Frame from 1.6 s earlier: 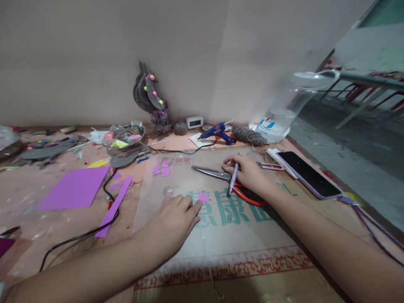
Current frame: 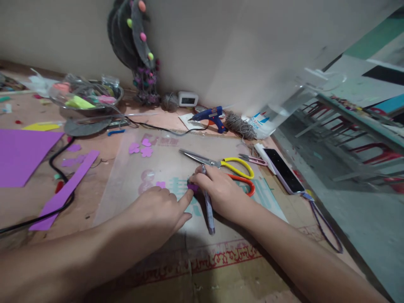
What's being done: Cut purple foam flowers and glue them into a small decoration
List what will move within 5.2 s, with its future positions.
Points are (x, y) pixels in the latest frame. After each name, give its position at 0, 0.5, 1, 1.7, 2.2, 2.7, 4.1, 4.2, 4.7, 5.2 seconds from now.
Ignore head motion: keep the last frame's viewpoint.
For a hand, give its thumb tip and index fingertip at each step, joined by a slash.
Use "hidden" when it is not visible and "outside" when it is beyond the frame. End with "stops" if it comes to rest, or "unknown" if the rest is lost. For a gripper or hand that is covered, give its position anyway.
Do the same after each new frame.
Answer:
lavender pen: (208, 202) (209, 206) (216, 199) (229, 204) (222, 202) (216, 213) (213, 210) (213, 210) (208, 209) (207, 204)
purple foam flower: (193, 188) (194, 189) (197, 177) (195, 188) (195, 193) (192, 194) (192, 189) stops
left hand: (186, 213)/(188, 193) (184, 216)/(188, 192) (185, 214)/(187, 193) (191, 216)/(193, 193) (189, 215)/(196, 200) (186, 213)/(194, 199) (185, 218)/(193, 196) (185, 217)/(192, 197) stops
right hand: (199, 186)/(192, 185) (196, 188)/(191, 189) (202, 180)/(198, 179) (207, 180)/(208, 179) (203, 180)/(202, 179) (201, 193)/(197, 193) (199, 191)/(198, 191) (199, 193)/(197, 191) (198, 191)/(194, 192) (199, 188)/(194, 190)

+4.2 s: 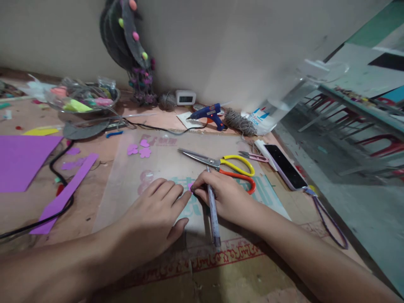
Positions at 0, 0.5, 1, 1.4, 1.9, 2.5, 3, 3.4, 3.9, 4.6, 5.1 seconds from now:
lavender pen: (212, 209) (208, 207) (207, 203) (208, 208) (206, 209) (208, 204) (209, 208) (211, 204) (212, 193) (210, 207) (217, 202)
right hand: (198, 191)/(196, 190) (197, 189)/(193, 191) (198, 187)/(193, 188) (196, 188)/(191, 190) (196, 189)/(192, 190) (194, 188)/(189, 188) (195, 185)/(191, 186) (195, 186)/(193, 188) (197, 175)/(195, 174) (196, 188)/(191, 186) (199, 182)/(196, 181)

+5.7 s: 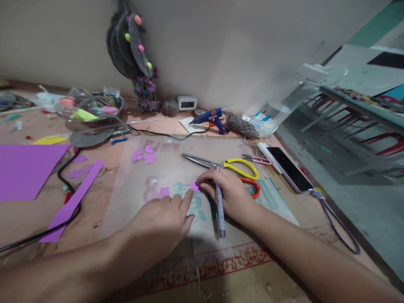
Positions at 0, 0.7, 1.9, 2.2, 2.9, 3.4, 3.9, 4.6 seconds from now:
lavender pen: (220, 205) (209, 204) (215, 191) (225, 192) (223, 202) (211, 216) (218, 196) (227, 196)
purple foam flower: (195, 186) (194, 186) (200, 181) (201, 179) (193, 194) stops
left hand: (186, 215)/(191, 193) (188, 212)/(191, 190) (189, 212)/(190, 190) (189, 214)/(190, 192) (188, 216)/(188, 196) (187, 214)/(185, 202) (190, 215)/(195, 201) (198, 213)/(191, 212)
right hand: (203, 185)/(200, 183) (197, 186)/(194, 187) (202, 178)/(199, 182) (204, 174)/(204, 173) (203, 183)/(203, 181) (199, 195)/(199, 198) (205, 181)/(205, 178) (207, 190)/(206, 198)

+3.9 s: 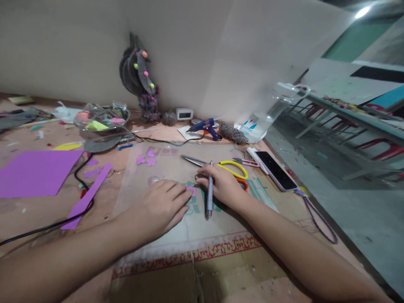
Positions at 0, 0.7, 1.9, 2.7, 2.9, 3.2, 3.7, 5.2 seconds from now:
lavender pen: (210, 192) (213, 186) (212, 185) (212, 185) (212, 185) (211, 183) (224, 179) (218, 186)
left hand: (186, 207)/(190, 197) (192, 204)/(186, 204) (190, 202)/(192, 206) (191, 204)/(192, 208) (191, 204)/(191, 209) (191, 205)/(191, 206) (175, 205)/(183, 200) (167, 209)/(185, 200)
right hand: (199, 179)/(199, 177) (197, 181)/(198, 190) (232, 156)/(237, 174) (231, 155)/(236, 175) (232, 156)/(236, 175) (232, 153)/(221, 174) (196, 179)/(201, 183) (193, 181)/(203, 186)

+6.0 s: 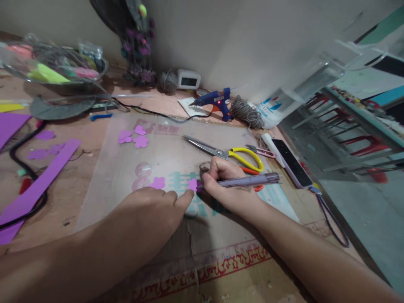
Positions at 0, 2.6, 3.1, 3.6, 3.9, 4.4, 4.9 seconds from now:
lavender pen: (240, 182) (248, 170) (248, 169) (249, 170) stops
purple foam flower: (194, 185) (195, 186) (197, 189) (196, 193) (196, 197) (199, 194) (141, 135)
left hand: (166, 206)/(186, 194) (172, 205)/(189, 193) (191, 195)/(196, 186) unknown
right hand: (204, 176)/(217, 183) (213, 159)/(224, 169) (218, 153)/(224, 162) (224, 154)/(226, 161) (221, 155)/(225, 163) (220, 156)/(224, 164) (219, 158)/(224, 165)

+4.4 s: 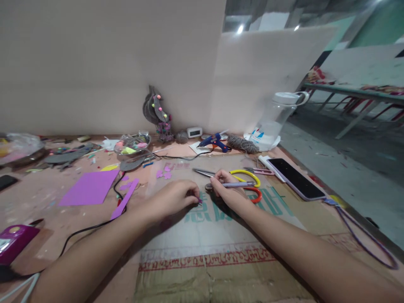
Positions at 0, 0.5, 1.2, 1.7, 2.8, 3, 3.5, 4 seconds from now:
lavender pen: (230, 185) (229, 185) (228, 186) (228, 186) (230, 187) (230, 188) (231, 188) (229, 196)
purple foam flower: (200, 202) (167, 171) (178, 175) stops
purple foam flower: (178, 200) (178, 200) (178, 200) (178, 200) (189, 197) (190, 197) (206, 206) (206, 208)
left hand: (196, 197)/(198, 198) (167, 169)/(174, 168) (172, 175)/(179, 170) (175, 175)/(180, 172) (187, 199)/(192, 194) (186, 196)/(195, 193) (202, 210)/(202, 209) (197, 218)/(202, 216)
right hand: (211, 177)/(216, 182) (210, 178)/(215, 182) (208, 180)/(214, 184) (207, 180)/(212, 186) (208, 180)/(212, 185) (208, 181)/(212, 186) (209, 180)/(213, 184) (205, 188)/(206, 192)

